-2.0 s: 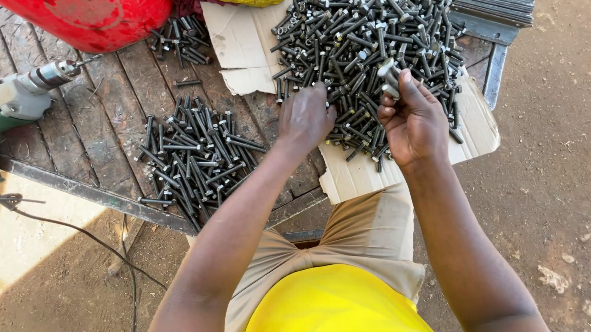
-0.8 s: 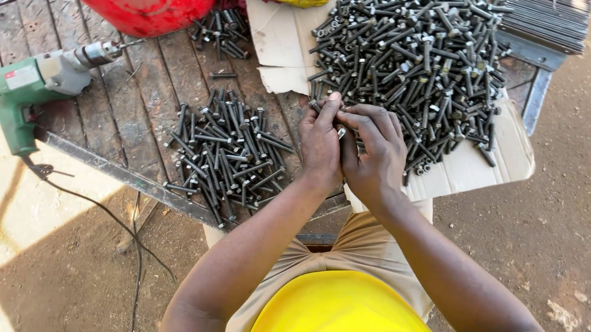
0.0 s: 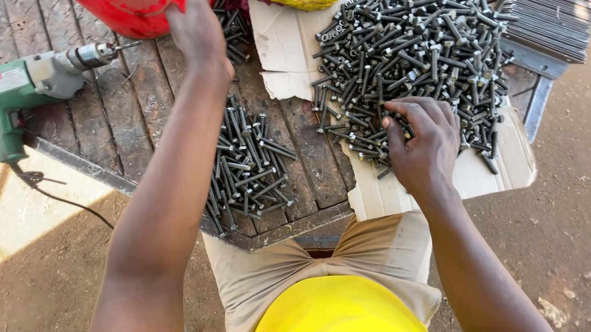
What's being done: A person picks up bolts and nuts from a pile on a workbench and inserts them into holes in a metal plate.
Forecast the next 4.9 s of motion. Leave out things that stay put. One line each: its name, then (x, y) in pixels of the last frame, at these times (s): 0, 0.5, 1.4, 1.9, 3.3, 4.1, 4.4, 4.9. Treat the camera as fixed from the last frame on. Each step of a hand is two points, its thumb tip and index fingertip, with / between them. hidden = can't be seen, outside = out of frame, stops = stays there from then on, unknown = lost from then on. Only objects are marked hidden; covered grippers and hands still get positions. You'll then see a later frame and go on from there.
handful of dark bolts: hidden hidden (341, 127) (342, 128) (209, 18) hidden hidden hidden
left hand: outside/(167, 1) (330, 109)/(313, 104) (324, 151)/(325, 114) (338, 145)/(338, 127) (188, 8)/outside (318, 100)/(313, 92) (330, 97)/(325, 82) (342, 130)/(344, 130)
right hand: (387, 119)/(389, 104) (367, 167)/(364, 135) (359, 153)/(350, 119) (362, 131)/(350, 121) (234, 21)/outside (438, 132)/(440, 137) (425, 173)/(440, 159) (403, 162)/(416, 144)

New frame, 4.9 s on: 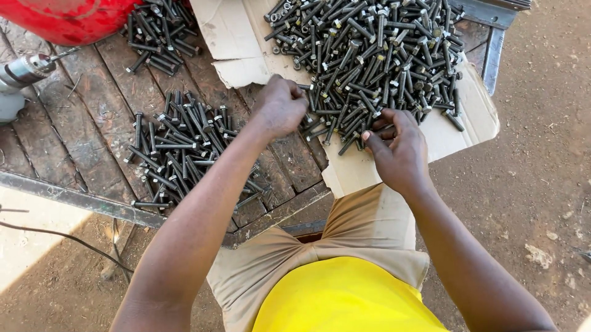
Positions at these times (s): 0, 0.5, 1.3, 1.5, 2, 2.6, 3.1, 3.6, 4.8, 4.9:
handful of dark bolts: hidden (318, 111) (318, 119) (316, 117) (325, 105) (176, 3) (146, 16) hidden hidden hidden
left hand: (307, 112)/(309, 112) (305, 102)/(306, 105) (315, 99)/(308, 95) (303, 105)/(305, 94) (319, 102)/(323, 89) (155, 2)/outside (127, 38)/outside (160, 28)/(147, 1) (319, 126)/(300, 95) (315, 126)/(298, 93)
right hand: (369, 135)/(380, 115) (335, 126)/(335, 100) (316, 141)/(327, 102) (317, 133)/(321, 100) (327, 116)/(335, 91) (178, 18)/outside (164, 22)/outside (223, 54)/(213, 33) (349, 96)/(338, 100) (347, 102)/(336, 107)

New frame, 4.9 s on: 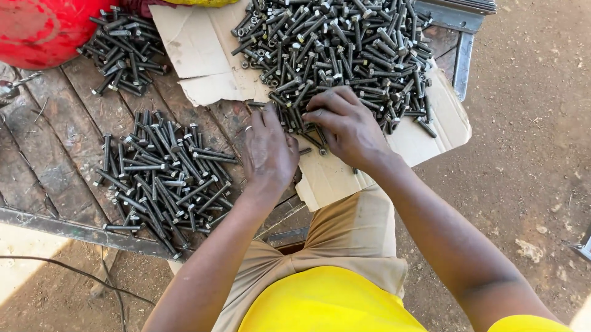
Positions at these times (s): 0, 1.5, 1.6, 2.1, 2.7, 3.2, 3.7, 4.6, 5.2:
handful of dark bolts: hidden hidden hidden (296, 120) (294, 116) (299, 103) (293, 112) (122, 39) hidden
left hand: (287, 139)/(268, 107) (272, 127)/(267, 111) (272, 126)/(268, 110) (276, 121)/(277, 106) (291, 109)/(278, 108) (287, 107)/(290, 92) (291, 85)/(293, 92) (105, 64)/(87, 30) (116, 41)/(84, 27)
right hand: (315, 116)/(304, 121) (332, 128)/(339, 102) (334, 128)/(333, 104) (319, 128)/(322, 101) (292, 121)/(310, 91) (316, 109)/(321, 83) (306, 113)/(309, 90) (149, 46)/(120, 22) (450, 25)/outside

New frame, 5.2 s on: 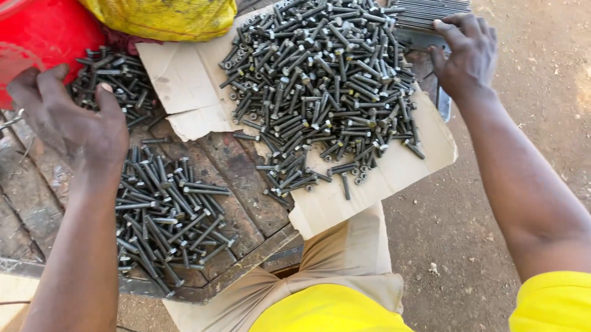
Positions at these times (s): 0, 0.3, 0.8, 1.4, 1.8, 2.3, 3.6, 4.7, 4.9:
steel angle bracket with yellow stains: hidden hidden (418, 35) (307, 75) (215, 118) (194, 201) (160, 215) (183, 193) (182, 189)
gray steel angle bracket: hidden hidden (416, 43) (307, 80) (215, 141) (213, 135) stops
hex bolt: hidden hidden hidden hidden hidden hidden (144, 193) (168, 172) (165, 169)
hex bolt: hidden hidden hidden hidden hidden hidden hidden (201, 178) (187, 208)
left hand: (101, 81)/(67, 70) (119, 96)/(88, 76) (139, 120)/(116, 109) (255, 161)/(254, 144) (201, 166)/(191, 150) (192, 208)/(184, 196) (154, 218)/(124, 186) (164, 204)/(155, 181) (165, 200)/(152, 178)
right hand: (430, 47)/(436, 22) (432, 30)/(442, 37) (434, 30)/(437, 37) (331, 85)/(337, 77) (236, 116)/(239, 111) (212, 204)/(209, 206) (143, 196)/(143, 190) (202, 184)/(189, 173) (183, 216)/(176, 209)

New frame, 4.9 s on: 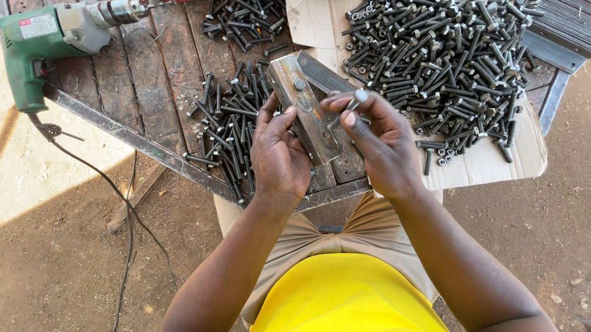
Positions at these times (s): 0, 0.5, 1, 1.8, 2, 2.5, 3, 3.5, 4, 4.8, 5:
steel angle bracket with yellow stains: (305, 110) (314, 116) (308, 122) (325, 132) (325, 131) (323, 131) (313, 131) (316, 132) (317, 130) (319, 142) (317, 142)
hex bolt: (299, 86) (311, 93) (315, 106) (340, 110) (341, 114) (342, 127) (335, 127) (337, 129) (336, 127) (317, 116) (316, 115)
hex bolt: (347, 109) (350, 125) (334, 155) (349, 161) (347, 165) (341, 172) (336, 173) (330, 177) (332, 177) (346, 147) (346, 152)
hex nut: hidden hidden hidden hidden hidden (389, 135) (353, 129) (353, 132) (352, 127) (334, 112) (335, 110)
left hand: (291, 112)/(280, 92) (301, 117)/(289, 96) (336, 112)/(301, 95) (325, 102)/(336, 105) (326, 105)/(338, 109) (328, 117)/(340, 118) (323, 117)/(333, 117) (324, 116)/(336, 118) (324, 113)/(337, 116) (348, 155)/(322, 121) (346, 160)/(320, 120)
right hand: (344, 113)/(333, 108) (345, 131)/(334, 121) (338, 154)/(338, 125) (396, 154)/(401, 152) (391, 156)/(399, 153) (396, 139)/(397, 127) (352, 137)/(350, 120) (368, 138)/(354, 135) (373, 124)/(366, 117) (443, 165)/(443, 159) (440, 162)/(444, 154)

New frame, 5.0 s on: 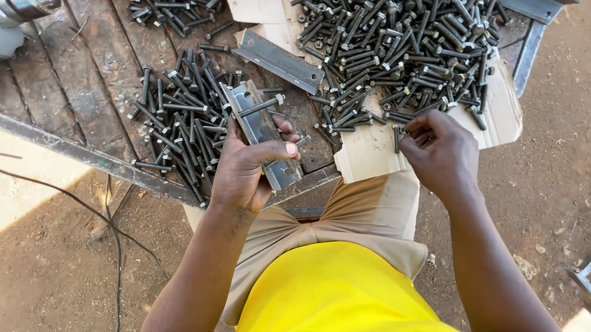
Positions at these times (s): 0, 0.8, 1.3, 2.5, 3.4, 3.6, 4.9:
steel angle bracket with yellow stains: (264, 136) (252, 132) (261, 127) (250, 126) (254, 131) (249, 134) (246, 140)
hex bolt: (259, 107) (259, 115) (268, 115) (255, 110) (266, 117) (263, 114) hidden
hex bolt: (298, 144) (290, 166) (296, 168) (279, 158) (260, 168) (263, 165) (257, 174)
hex nut: (280, 99) (287, 116) (297, 117) (284, 105) hidden hidden hidden
hex nut: (409, 135) (305, 165) (311, 164) (293, 158) hidden hidden hidden
left hand: (297, 153)/(266, 111) (286, 172)/(266, 96) (292, 170)/(272, 92) (279, 163)/(260, 84) (241, 122)/(239, 102) (248, 125)/(246, 112) (244, 135)/(241, 122)
right hand: (408, 139)/(411, 131) (309, 171)/(304, 156) (315, 143)/(316, 172) (304, 156)/(300, 154) (317, 55)/(320, 53) (311, 57)/(324, 56) (261, 116)/(271, 111)

